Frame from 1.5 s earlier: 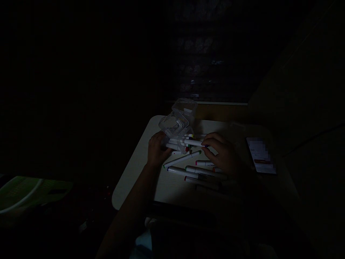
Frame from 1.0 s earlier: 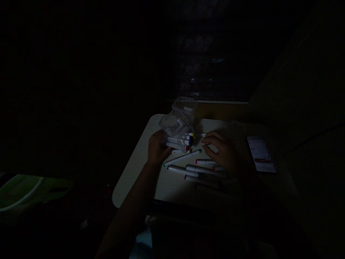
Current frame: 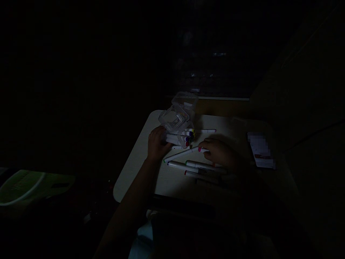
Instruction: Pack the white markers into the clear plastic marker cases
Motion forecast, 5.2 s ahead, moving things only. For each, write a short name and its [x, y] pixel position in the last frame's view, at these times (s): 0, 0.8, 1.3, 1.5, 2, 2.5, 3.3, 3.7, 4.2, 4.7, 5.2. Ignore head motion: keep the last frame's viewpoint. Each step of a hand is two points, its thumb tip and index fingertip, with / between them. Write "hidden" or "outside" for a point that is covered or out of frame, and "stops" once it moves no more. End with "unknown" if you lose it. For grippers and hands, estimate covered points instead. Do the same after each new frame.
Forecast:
white marker with pink cap: [210, 151] [228, 134] [210, 134] [208, 134] [205, 138] [202, 139] [194, 140] [194, 139] [188, 137] hidden hidden
right hand: [206, 152]/[198, 151] [242, 134]/[241, 126] [226, 136]/[224, 133] [223, 138]/[219, 134] [221, 143]/[212, 144] [217, 144]/[209, 144] [205, 145]/[198, 145] [208, 143]/[203, 141] [204, 143]/[198, 145] [206, 149]/[199, 146] [207, 166]/[203, 164]

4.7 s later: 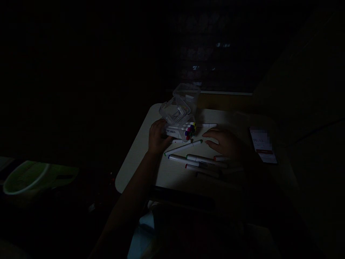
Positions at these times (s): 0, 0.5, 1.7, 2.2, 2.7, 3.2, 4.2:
white marker with dark green cap: [201, 159] [201, 159] [206, 147] [218, 137] [220, 132] [224, 126] [208, 126]
right hand: [207, 143]/[200, 140] [207, 161]/[203, 158] [205, 149]/[195, 140] [219, 136]/[211, 118] [226, 129]/[223, 111] [235, 126]/[241, 113] [217, 130]/[214, 123]

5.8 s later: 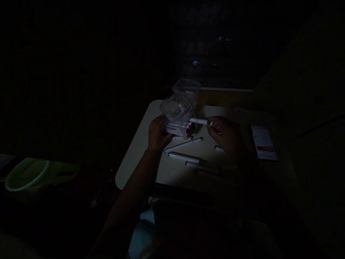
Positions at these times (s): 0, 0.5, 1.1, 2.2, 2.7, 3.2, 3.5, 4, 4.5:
white marker with dark blue cap: [184, 158] [184, 158] [184, 158] [186, 156] [188, 154] [192, 148] [195, 145] [197, 143] [210, 135]
right hand: [208, 126]/[206, 123] [216, 144]/[212, 138] [202, 161]/[202, 157] [204, 153]/[202, 154] [203, 152]/[200, 152] [203, 146]/[201, 145] [205, 143]/[202, 143] [205, 142]/[202, 141] [218, 136]/[215, 135]

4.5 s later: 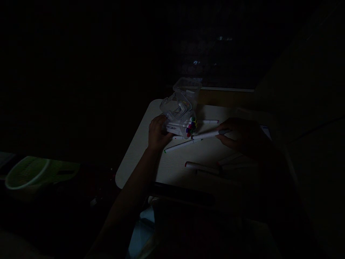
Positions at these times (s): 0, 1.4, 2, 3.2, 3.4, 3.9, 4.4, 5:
white marker with dark blue cap: [210, 135] [205, 128] [205, 128] [206, 128] [205, 129] [204, 132] [205, 129] [205, 128]
right hand: [218, 135]/[215, 134] [212, 133]/[209, 131] [212, 132]/[208, 130] [212, 133]/[209, 131] [211, 134]/[208, 132] [210, 137]/[207, 135] [213, 133]/[209, 131] [213, 132]/[209, 130]

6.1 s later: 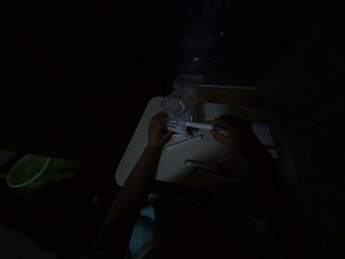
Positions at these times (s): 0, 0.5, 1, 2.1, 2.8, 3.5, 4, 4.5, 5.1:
white marker with dark blue cap: [205, 126] [205, 126] [205, 126] [209, 122] [199, 122] hidden hidden hidden hidden
white marker with light green cap: [183, 142] [183, 142] [183, 142] [183, 142] [183, 142] [183, 142] [186, 143] [216, 132] [215, 117]
right hand: [212, 130]/[208, 127] [213, 130]/[208, 127] [212, 130]/[207, 127] [218, 126]/[215, 123] [207, 126]/[205, 123] [202, 137]/[198, 135] [203, 141]/[201, 143] [226, 130]/[223, 128] [232, 120]/[230, 116]

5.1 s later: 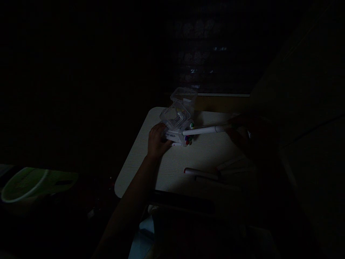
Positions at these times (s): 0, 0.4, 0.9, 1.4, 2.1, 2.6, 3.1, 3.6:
white marker with light green cap: [208, 130] [195, 134] [192, 133] hidden hidden hidden hidden hidden
white marker with yellow-brown cap: [177, 145] [177, 145] [177, 145] [177, 145] [178, 144] [188, 151] [208, 140] [207, 127]
right hand: [227, 129]/[225, 125] [205, 138]/[205, 137] [202, 138]/[203, 136] [207, 134]/[204, 133] [195, 151]/[188, 150] [204, 151]/[203, 150] [218, 137]/[216, 135] [223, 126]/[222, 123]

